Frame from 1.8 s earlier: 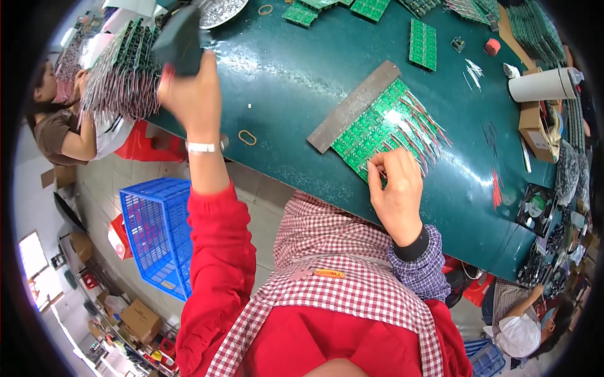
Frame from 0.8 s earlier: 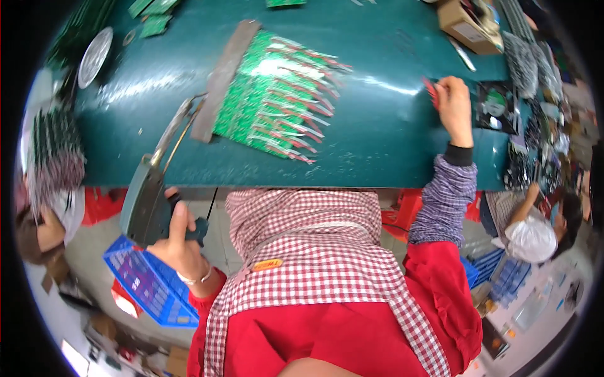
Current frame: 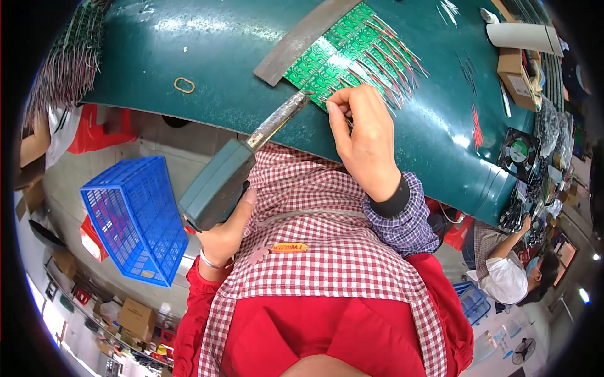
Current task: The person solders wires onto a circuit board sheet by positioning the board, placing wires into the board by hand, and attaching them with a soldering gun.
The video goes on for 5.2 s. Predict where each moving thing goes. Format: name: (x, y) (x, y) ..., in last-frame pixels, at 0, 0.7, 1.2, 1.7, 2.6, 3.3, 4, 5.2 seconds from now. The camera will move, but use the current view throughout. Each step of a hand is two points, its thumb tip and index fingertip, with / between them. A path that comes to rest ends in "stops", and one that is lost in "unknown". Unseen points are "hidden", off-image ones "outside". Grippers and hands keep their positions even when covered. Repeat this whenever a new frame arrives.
soldering gun: (226, 174) (239, 175) (231, 180) (237, 179) (235, 180) (214, 160) (198, 114) (214, 81)
small bunch of red wires: (327, 101) (326, 101) (327, 100) (326, 101) (326, 100) (325, 101) (483, 116) hidden
left hand: (249, 197)/(234, 172) (258, 196)/(248, 182) (256, 200)/(243, 183) (258, 199)/(246, 181) (258, 201)/(247, 184) (244, 177)/(224, 151) (244, 135)/(218, 104) (261, 110)/(229, 73)
right hand: (334, 106)/(339, 104) (334, 107)/(339, 104) (332, 110)/(339, 104) (331, 111)/(338, 104) (331, 110)/(338, 104) (330, 109)/(336, 107) (467, 122)/(470, 124) (448, 20)/(453, 21)

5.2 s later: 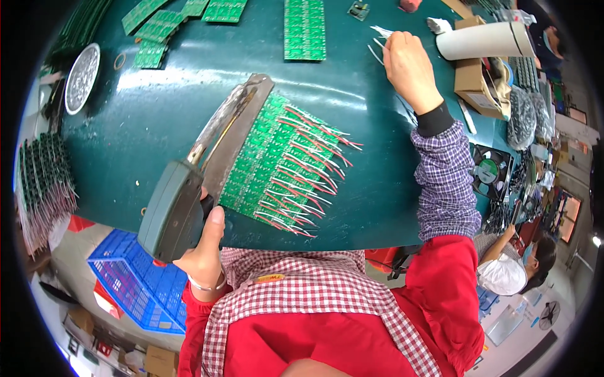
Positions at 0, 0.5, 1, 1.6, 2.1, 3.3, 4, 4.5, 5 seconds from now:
soldering gun: (179, 198) (177, 205) (184, 204) (195, 206) (203, 216) (203, 219) (213, 219) stops
small bunch of white wires: (383, 36) (375, 55) (332, 83) (270, 133) (273, 135) stops
left hand: (218, 211)/(188, 188) (211, 217)/(178, 195) (217, 217)/(187, 196) (222, 226)/(202, 203) (227, 235)/(209, 212) (229, 236)/(214, 217) (233, 234)/(219, 216) (232, 235)/(215, 215) (234, 233)/(221, 218)
right hand: (387, 48)/(393, 46) (397, 56)/(395, 52) (380, 77)/(375, 75) (308, 133)/(301, 125) (300, 145)/(291, 135) stops

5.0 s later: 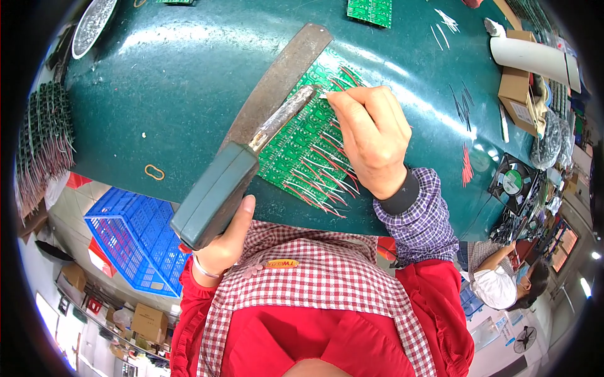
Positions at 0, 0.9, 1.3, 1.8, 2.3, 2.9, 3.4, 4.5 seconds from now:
small bunch of white wires: (325, 94) (324, 95) (324, 94) (325, 93) (318, 105) (318, 103) hidden (318, 101)
right hand: (340, 113)/(337, 96) (338, 114)/(336, 97) (338, 112)/(335, 96) (338, 109)/(337, 94) (335, 122)/(331, 107) (334, 122)/(330, 105) unknown

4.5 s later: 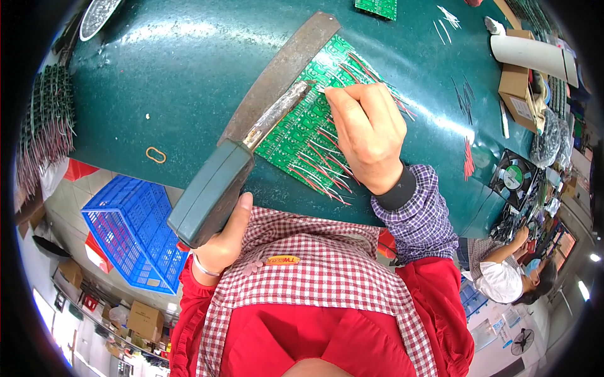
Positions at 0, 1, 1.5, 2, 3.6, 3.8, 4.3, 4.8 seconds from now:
soldering gun: (218, 183) (215, 185) (219, 188) (226, 188) (212, 188) (216, 187) (190, 173) (39, 110)
small bunch of white wires: (323, 90) (319, 98) (317, 99) (317, 98) (317, 98) (317, 99) (316, 96) (320, 106)
left hand: (246, 199)/(232, 181) (243, 204)/(225, 179) (245, 203)/(233, 189) (248, 203)/(237, 188) (241, 205)/(223, 184) (243, 202)/(230, 188) (217, 186)/(193, 161) (79, 85)/(67, 95)
right hand: (337, 109)/(335, 92) (334, 115)/(332, 101) (331, 119)/(326, 104) (331, 118)/(327, 105) (331, 118)/(326, 104) (331, 117)/(326, 105) (331, 115)/(325, 102) (335, 120)/(328, 107)

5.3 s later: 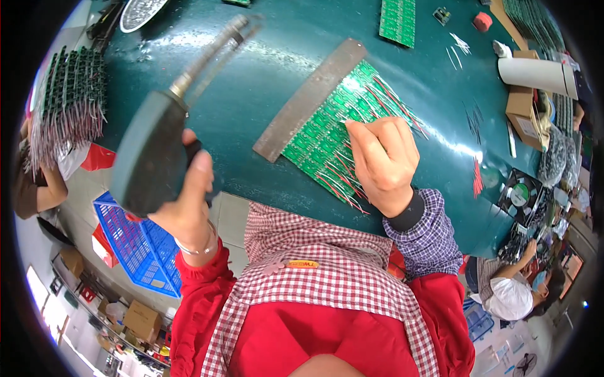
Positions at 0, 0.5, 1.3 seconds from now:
soldering gun: (156, 141) (240, 201) (247, 203)
left hand: (203, 158)/(169, 129) (261, 220)/(248, 196) (265, 218)/(258, 205)
right hand: (357, 136)/(354, 125) (351, 145)/(347, 133) (347, 140)/(344, 132)

